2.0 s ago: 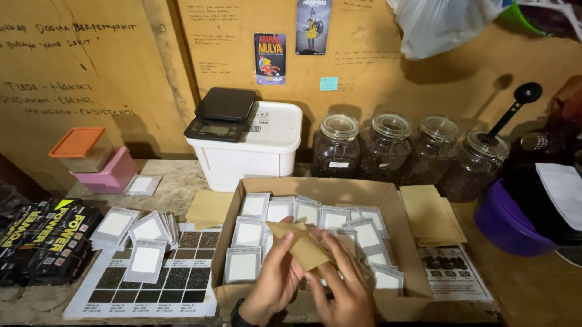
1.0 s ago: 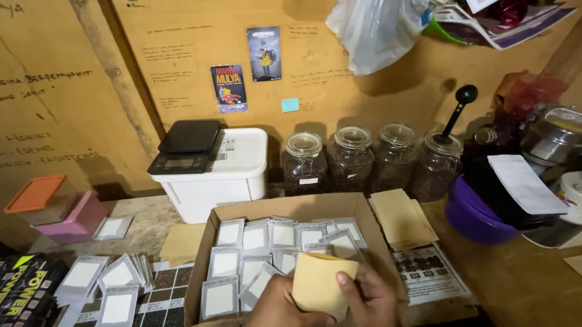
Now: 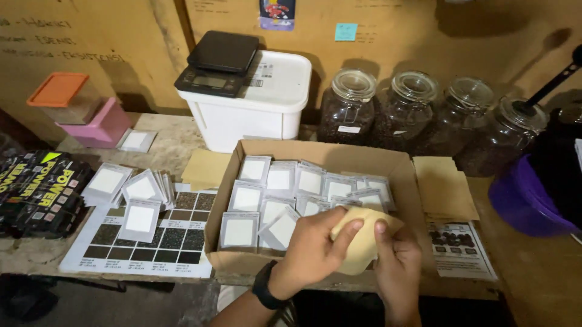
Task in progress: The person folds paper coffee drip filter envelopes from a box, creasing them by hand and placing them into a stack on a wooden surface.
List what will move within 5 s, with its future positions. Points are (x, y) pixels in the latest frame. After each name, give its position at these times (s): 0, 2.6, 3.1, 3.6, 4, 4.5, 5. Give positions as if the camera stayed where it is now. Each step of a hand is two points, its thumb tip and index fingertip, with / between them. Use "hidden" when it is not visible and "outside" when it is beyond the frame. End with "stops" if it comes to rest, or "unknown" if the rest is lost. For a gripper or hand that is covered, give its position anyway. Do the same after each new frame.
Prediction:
kraft paper envelope: (362, 238) outside outside stops
right hand: (381, 224)/(369, 232) outside outside outside (442, 227)/(446, 198) (433, 220)/(432, 198) (426, 222)/(426, 207)

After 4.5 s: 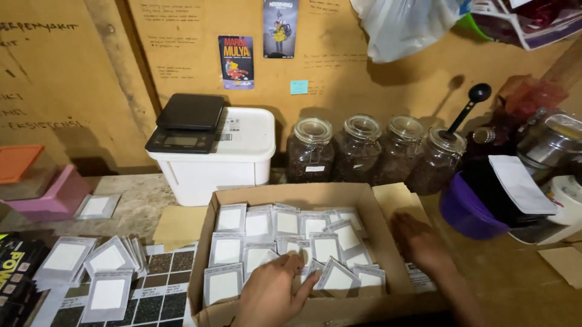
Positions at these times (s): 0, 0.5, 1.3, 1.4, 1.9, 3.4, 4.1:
kraft paper envelope: (398, 203) (400, 205) (365, 237) (333, 253) (325, 240) (313, 261) (301, 255)
left hand: (316, 274)/(300, 271) (316, 273)/(302, 261) (313, 270)/(301, 243) (303, 264)/(294, 272) (293, 250)/(276, 233) (330, 276)/(330, 281) (322, 267)/(320, 282)
right hand: (400, 237)/(396, 217) (395, 240)/(392, 226) (402, 228)/(399, 224) (371, 236)/(366, 228) (346, 245)/(345, 237) (329, 280)/(319, 263) (327, 269)/(330, 267)

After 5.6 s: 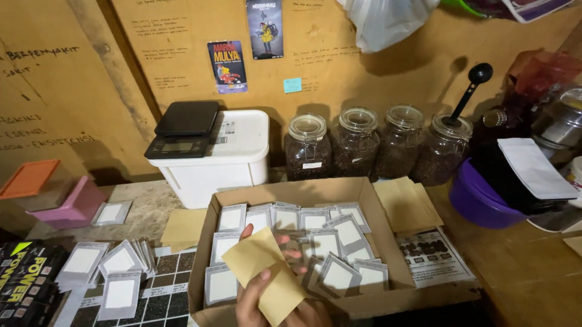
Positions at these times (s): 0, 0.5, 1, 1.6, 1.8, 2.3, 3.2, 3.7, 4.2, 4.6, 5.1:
kraft paper envelope: (264, 274) (269, 272) (275, 272) (237, 249) (230, 253) (234, 255) (240, 252) (235, 252) (234, 252) (237, 253) (244, 253)
bunch of white drip filter sachets: (337, 275) (337, 275) (337, 275) (337, 275) (332, 275) (330, 275) (308, 266) (267, 271) (268, 268) (273, 282) (268, 277)
left hand: (267, 273)/(252, 227) (269, 269)/(260, 228) (275, 266)/(268, 231) (205, 248)/(216, 233) (199, 247)/(218, 236) (200, 250)/(215, 236) (206, 245)/(218, 235) (210, 247)/(219, 233) (211, 250)/(218, 231) (213, 250)/(222, 230) (219, 247)/(234, 229)

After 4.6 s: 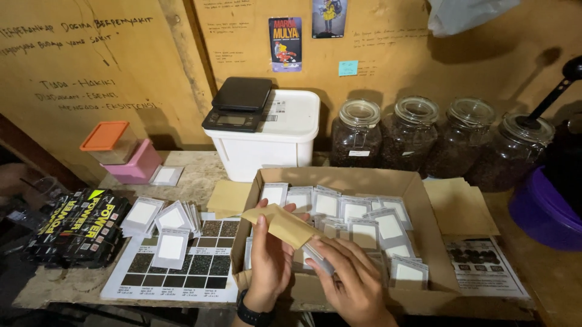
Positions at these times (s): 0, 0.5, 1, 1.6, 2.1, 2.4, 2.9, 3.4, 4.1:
kraft paper envelope: (282, 225) (288, 226) (290, 226) (296, 234) (346, 250) (360, 256) (344, 252) (336, 246) (332, 237)
left hand: (262, 218)/(269, 202) (266, 217)/(280, 203) (265, 214)/(281, 202) (280, 220)/(296, 203) (319, 245)/(329, 239) (345, 280)/(348, 259) (344, 267)/(350, 253) (331, 238)/(337, 249) (328, 231)/(332, 246)
right hand: (311, 260)/(318, 244) (321, 255)/(318, 249) (313, 262)/(319, 243) (310, 260)/(312, 243) (365, 258)/(377, 250) (379, 253)/(397, 236) (356, 240)/(347, 241) (347, 242)/(333, 243) (340, 248)/(330, 251)

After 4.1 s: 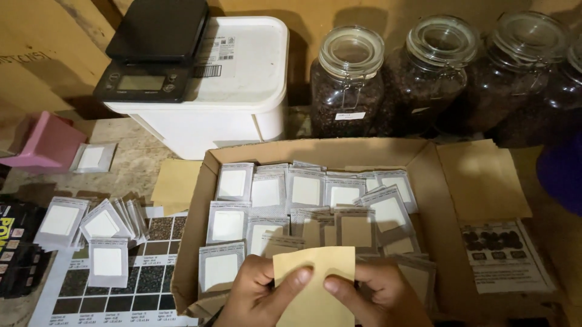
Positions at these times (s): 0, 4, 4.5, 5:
kraft paper envelope: (315, 289) outside stops
kraft paper envelope: (482, 180) (482, 180) (469, 170) (418, 214)
left hand: (308, 271)/(315, 288) (320, 267)/(314, 256) (325, 302)/(323, 292) (312, 301)/(320, 277)
right hand: (329, 279)/(315, 274) outside (473, 196)/(474, 202) (458, 248)/(458, 235)

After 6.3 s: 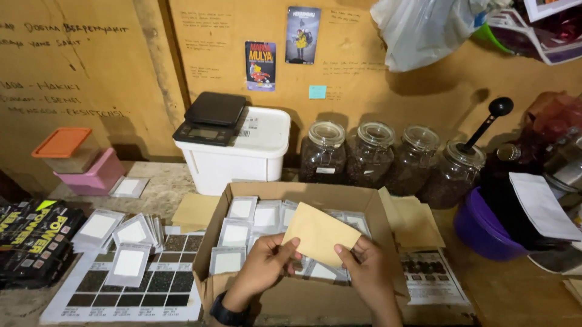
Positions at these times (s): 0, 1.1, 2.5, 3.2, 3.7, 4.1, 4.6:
left hand: (297, 241)/(302, 253) (302, 242)/(294, 221) (328, 268)/(325, 266) (330, 271)/(325, 271) stops
right hand: (337, 248)/(338, 236) (338, 246)/(337, 236) (328, 263)/(320, 256) (327, 265)/(324, 272) (326, 264)/(328, 279) (326, 264)/(323, 278) (326, 264)/(327, 280)

